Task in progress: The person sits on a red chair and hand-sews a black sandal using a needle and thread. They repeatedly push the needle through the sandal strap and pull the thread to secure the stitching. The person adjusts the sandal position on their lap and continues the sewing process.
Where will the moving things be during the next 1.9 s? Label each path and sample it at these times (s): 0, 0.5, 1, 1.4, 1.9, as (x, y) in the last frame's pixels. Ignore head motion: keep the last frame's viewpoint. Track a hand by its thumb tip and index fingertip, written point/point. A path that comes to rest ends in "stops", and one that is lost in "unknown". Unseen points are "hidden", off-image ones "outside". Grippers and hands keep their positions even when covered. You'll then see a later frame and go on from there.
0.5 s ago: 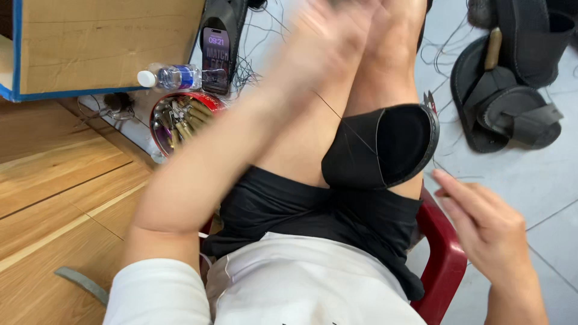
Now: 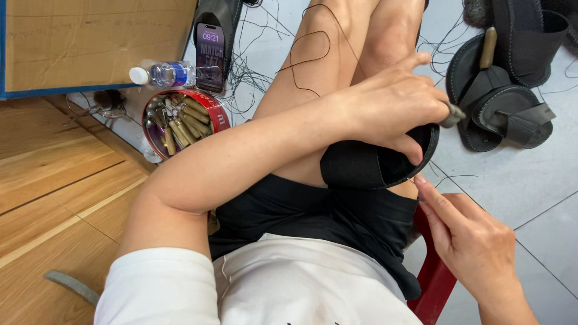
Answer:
black sandal: (381, 159) (396, 138) (390, 135) (396, 141) (401, 127)
wooden-handled sewing awl: (421, 191) (427, 192) (425, 197) (474, 234) (429, 197)
black sewing thread: (303, 61) (298, 104) (302, 112) (300, 110) (315, 73)
left hand: (414, 163)/(424, 123) (387, 176)/(377, 165) (388, 179)/(398, 168) (379, 131)/(397, 119) (411, 166)/(399, 159)
right hand: (431, 198)/(421, 179) (421, 196)/(422, 180) (433, 200)/(429, 176) (478, 217)/(458, 214) (412, 187)/(416, 177)

